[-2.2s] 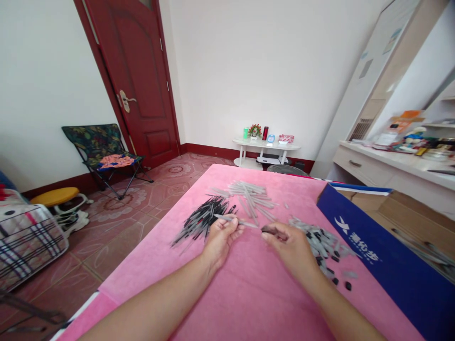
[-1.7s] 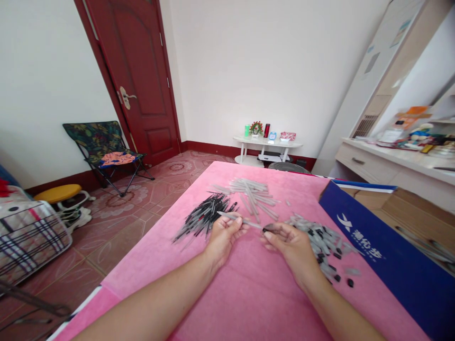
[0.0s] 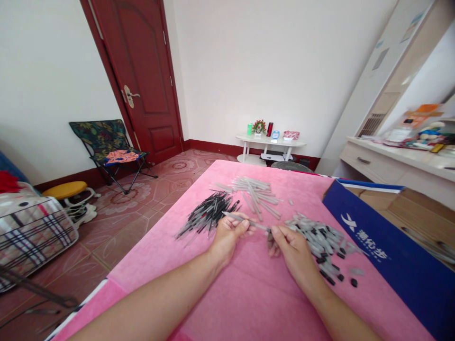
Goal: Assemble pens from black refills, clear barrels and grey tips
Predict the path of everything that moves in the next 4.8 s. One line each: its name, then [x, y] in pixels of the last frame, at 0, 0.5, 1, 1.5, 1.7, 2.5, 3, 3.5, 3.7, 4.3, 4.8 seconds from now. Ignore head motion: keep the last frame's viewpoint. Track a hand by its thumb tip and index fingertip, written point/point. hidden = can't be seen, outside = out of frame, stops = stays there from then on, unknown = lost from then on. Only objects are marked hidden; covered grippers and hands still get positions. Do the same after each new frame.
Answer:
black end cap: [269, 230] [269, 229] [269, 231] [270, 233] [268, 231] [269, 232] [264, 269] [266, 276] stops
black end cap: hidden hidden hidden hidden hidden hidden hidden hidden hidden [306, 236] [273, 234]
left hand: [249, 222]/[247, 219] [249, 222]/[247, 218] [249, 222]/[247, 218] [250, 223]/[248, 220] [250, 223]/[248, 219] [247, 220]/[245, 217] [242, 215]/[241, 214] [243, 217]/[242, 214] stops
right hand: [272, 229]/[270, 240] [272, 229]/[271, 238] [273, 229]/[271, 242] [272, 228]/[272, 244] [271, 229]/[271, 242] [271, 231]/[273, 241] [270, 268]/[271, 269] [355, 249]/[351, 250] [355, 253]/[347, 250] [312, 241]/[313, 241] [275, 238]/[274, 236]

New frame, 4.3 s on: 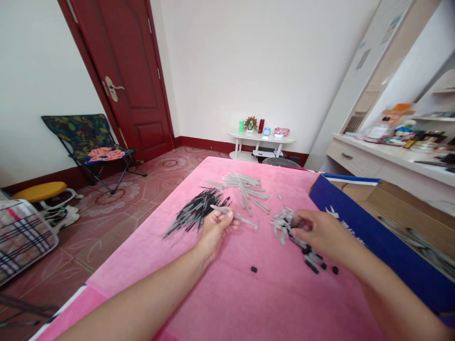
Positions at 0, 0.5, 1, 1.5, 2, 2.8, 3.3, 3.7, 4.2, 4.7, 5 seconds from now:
clear pen barrel: [234, 216] [233, 216] [235, 218] [235, 219] [235, 218] [235, 219] [236, 219] [232, 216] [236, 219] [215, 209] [226, 217]
black end cap: [291, 228] [260, 229] [258, 230] [259, 231] [257, 227] [258, 227] [261, 229] [263, 237] [267, 274] stops
left hand: [233, 214]/[232, 212] [234, 214]/[233, 213] [237, 218]/[236, 215] [238, 219]/[237, 217] [239, 220]/[237, 216] [238, 220]/[237, 215] [239, 220]/[237, 217] [234, 215]/[232, 213] [242, 220]/[239, 218] [216, 203]/[221, 207] [226, 208]/[234, 212]
right hand: [298, 233]/[298, 233] [262, 232]/[262, 230] [260, 233]/[261, 231] [263, 234]/[261, 232] [260, 227]/[262, 228] [259, 227]/[261, 236] [263, 223]/[263, 239] [261, 232]/[267, 249] [254, 238]/[253, 231] [280, 238]/[280, 243] [265, 231]/[267, 235]

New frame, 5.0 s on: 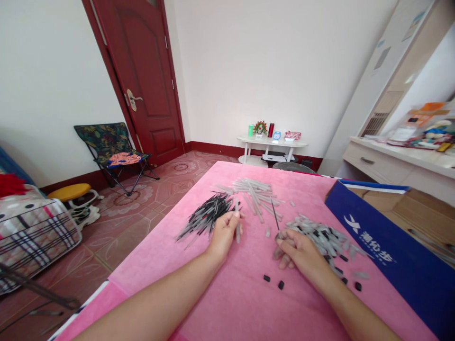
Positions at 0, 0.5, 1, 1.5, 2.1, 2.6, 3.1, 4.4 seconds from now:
clear pen barrel: [237, 223] [248, 226] [254, 232] [254, 230] [240, 272] stops
black pen refill: [275, 218] [267, 240] [268, 245] [273, 226] [271, 212] [252, 216] [247, 214] [231, 204]
clear pen barrel: hidden hidden hidden hidden hidden hidden [245, 221] [230, 205]
left hand: [238, 213]/[245, 218] [252, 225]/[254, 234] [259, 233]/[261, 243] [257, 232]/[257, 241] [251, 237]/[240, 244] [254, 228]/[254, 239] [248, 218]/[251, 217] [231, 204]/[232, 203]
right hand: [278, 239]/[280, 243] [272, 247]/[284, 260] [271, 249]/[282, 260] [281, 236]/[285, 253] [282, 226]/[277, 230] [263, 221]/[265, 228] [264, 225]/[265, 234] [273, 228]/[274, 223]

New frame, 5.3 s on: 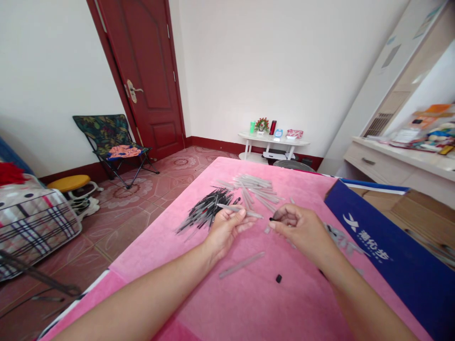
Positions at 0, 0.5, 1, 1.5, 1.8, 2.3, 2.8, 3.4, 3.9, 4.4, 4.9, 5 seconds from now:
black end cap: [272, 220] [268, 222] [267, 222] [266, 221] [263, 218] [264, 219] [264, 218] [261, 221] [243, 238] [238, 244] hidden hidden
black pen refill: [239, 210] [241, 213] [241, 214] [240, 213] [239, 213] [239, 213] [239, 213] [239, 215] [243, 219] [255, 225] [262, 226] [262, 226]
clear pen barrel: [239, 210] [241, 213] [241, 214] [240, 213] [239, 213] [239, 213] [239, 213] [239, 215] [243, 219] [255, 225] [262, 226] [262, 226]
grey pen tip: hidden hidden hidden hidden hidden hidden hidden hidden [305, 224] [296, 210] [285, 216] [282, 219]
left hand: [245, 212]/[245, 210] [247, 214]/[247, 212] [248, 215]/[247, 212] [248, 216]/[247, 212] [246, 214]/[245, 212] [247, 215]/[245, 213] [245, 215]/[244, 212] [247, 216]/[245, 214] [244, 213]/[252, 212] [255, 223]/[266, 226] [257, 226]/[269, 230] [258, 226]/[269, 230]
right hand: [272, 224]/[276, 221] [268, 226]/[271, 224] [268, 226]/[268, 221] [269, 223]/[268, 224] [266, 216]/[265, 226] [263, 220]/[265, 227] [265, 218]/[266, 226] [263, 220]/[264, 231] [315, 228]/[305, 222] [297, 212]/[291, 209] [287, 216]/[280, 214] [285, 218]/[278, 216]

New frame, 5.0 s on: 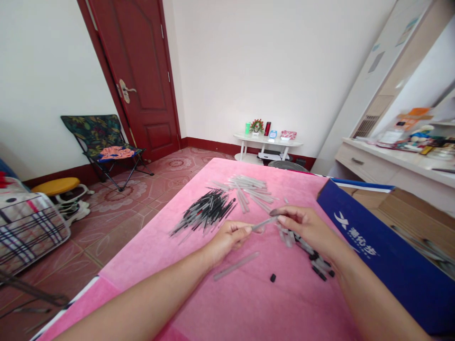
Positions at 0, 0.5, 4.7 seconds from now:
left hand: [252, 227]/[263, 230] [253, 233]/[261, 233] [153, 241]/[158, 230]
right hand: [278, 218]/[272, 216] [272, 225]/[267, 226] [254, 221]/[248, 221]

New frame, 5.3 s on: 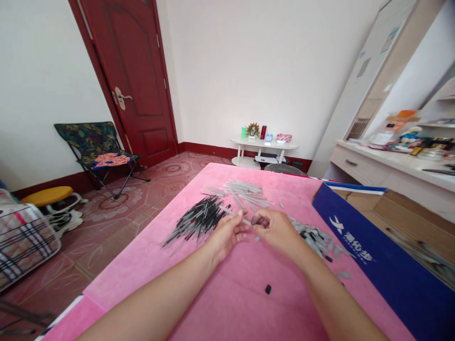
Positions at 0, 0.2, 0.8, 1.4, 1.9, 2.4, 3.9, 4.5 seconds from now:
black end cap: [268, 289] [268, 289] [267, 291] hidden hidden hidden [264, 252] [264, 252]
clear pen barrel: [240, 218] [229, 217] [230, 218] [224, 206] [187, 186] [197, 190] [226, 207] [224, 213]
black pen refill: hidden hidden hidden hidden hidden hidden [246, 203] [225, 213]
left hand: [242, 212]/[248, 215] [238, 215]/[240, 218] [239, 217]/[240, 218] [231, 206]/[234, 209] [191, 179]/[192, 182] [198, 185]/[200, 187] [227, 206]/[227, 204] [232, 212]/[232, 211]
right hand: [259, 228]/[251, 227] [278, 229]/[271, 228] [274, 296]/[265, 283] [252, 238]/[257, 239] [220, 226]/[214, 229] [233, 221]/[227, 216] [263, 203]/[263, 199] [312, 216]/[311, 215]

